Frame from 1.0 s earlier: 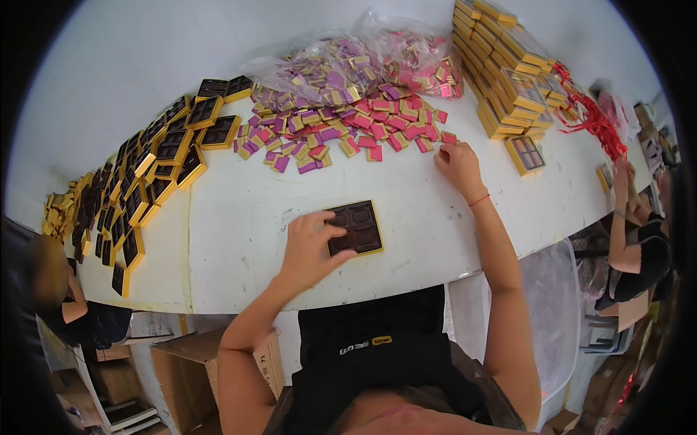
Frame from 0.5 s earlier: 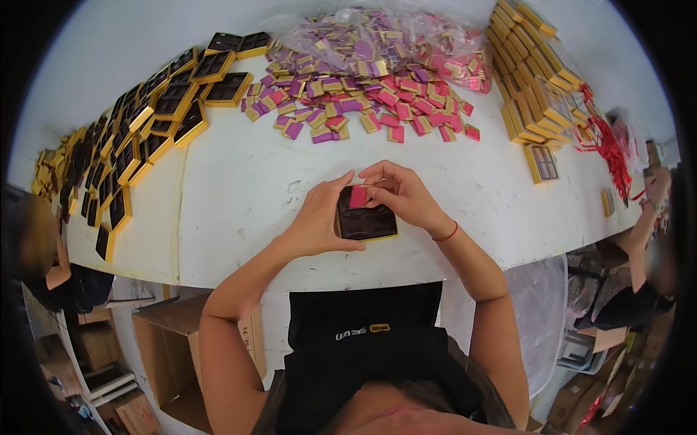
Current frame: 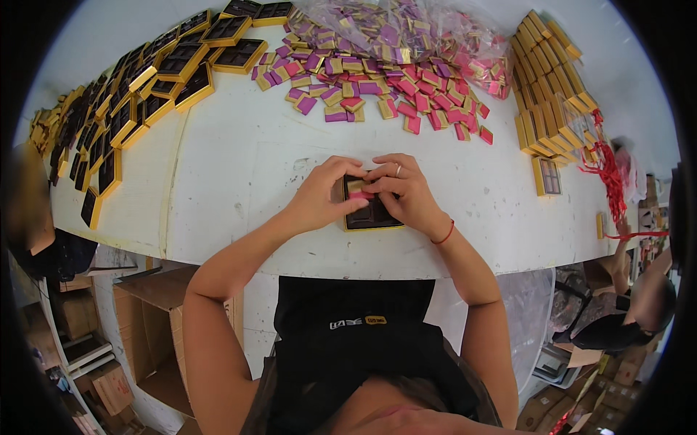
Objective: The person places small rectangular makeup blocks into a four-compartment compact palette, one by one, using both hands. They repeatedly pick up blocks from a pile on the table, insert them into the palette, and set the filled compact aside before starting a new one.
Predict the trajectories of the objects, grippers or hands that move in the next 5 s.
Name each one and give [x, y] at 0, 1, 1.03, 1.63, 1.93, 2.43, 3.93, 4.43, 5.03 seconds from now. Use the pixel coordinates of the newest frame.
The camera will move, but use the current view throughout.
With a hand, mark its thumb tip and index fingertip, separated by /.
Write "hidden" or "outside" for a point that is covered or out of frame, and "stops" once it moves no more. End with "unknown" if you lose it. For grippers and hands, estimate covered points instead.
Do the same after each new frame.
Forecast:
gold four-compartment tray: [372, 202] [370, 204] [371, 204] [370, 210] [370, 213] [370, 214] [370, 214] [371, 219] [361, 226]
purple and gold block: [335, 113] [360, 139] [367, 143] [382, 197] [379, 199] [383, 214] stops
pink and gold block: [353, 104] [353, 104] [353, 104] [353, 104] [353, 104] [355, 106] [393, 224] [397, 234] [397, 234]
pink and gold block: [412, 124] [412, 124] [412, 124] [412, 124] [412, 124] [414, 125] [424, 209] [398, 199] [376, 218]
left hand: [365, 206]/[364, 175] [349, 189]/[354, 178] [350, 190]/[355, 178] [352, 199]/[356, 185] [353, 205]/[354, 194] [357, 118]/[352, 104] [377, 231]/[378, 223] [369, 254]/[369, 237] [346, 257]/[350, 234]
right hand: [382, 191]/[368, 188] [362, 149]/[354, 127] [369, 154]/[362, 131] [387, 202]/[379, 186] [389, 212]/[384, 198] [409, 143]/[416, 121] [428, 221]/[422, 209] [396, 224]/[398, 212] [386, 236]/[383, 220]

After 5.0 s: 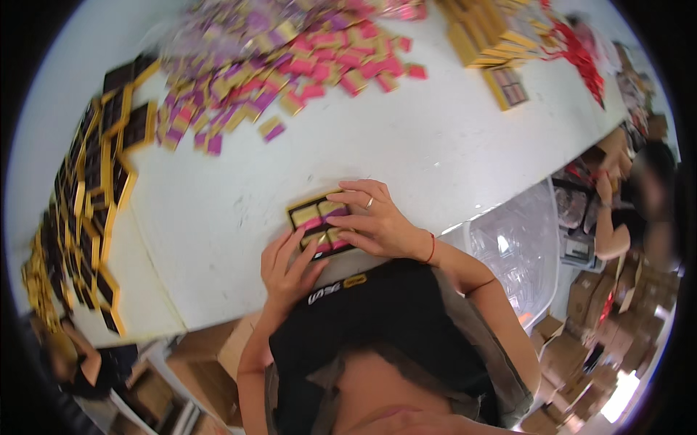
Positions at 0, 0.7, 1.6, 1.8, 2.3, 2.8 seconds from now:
gold four-compartment tray: [323, 225] [309, 221] [326, 226] [335, 217] [343, 219] [342, 221]
pink and gold block: [307, 217] [307, 217] [307, 217] [307, 217] [328, 209] [325, 211]
purple and gold block: [332, 209] [332, 209] [332, 209] [332, 209] [351, 202] [348, 202]
pink and gold block: [340, 237] [340, 237] [340, 237] [340, 237] [360, 231] [365, 228]
pink and gold block: [317, 244] [358, 239] [358, 239] [358, 239] [337, 245] [347, 243]
clear plastic lid: hidden [500, 235] [507, 229] [493, 195] [342, 222] [337, 220]
left hand: [323, 258]/[314, 241] [292, 254]/[282, 233] [329, 260]/[293, 205] [338, 252]/[304, 201] [350, 250]/[303, 196] [341, 255]/[306, 198]
right hand: [348, 229]/[337, 218] [494, 245]/[514, 254] [519, 246]/[519, 241] [493, 223]/[506, 208] [354, 254]/[331, 224] [363, 253]/[328, 206]

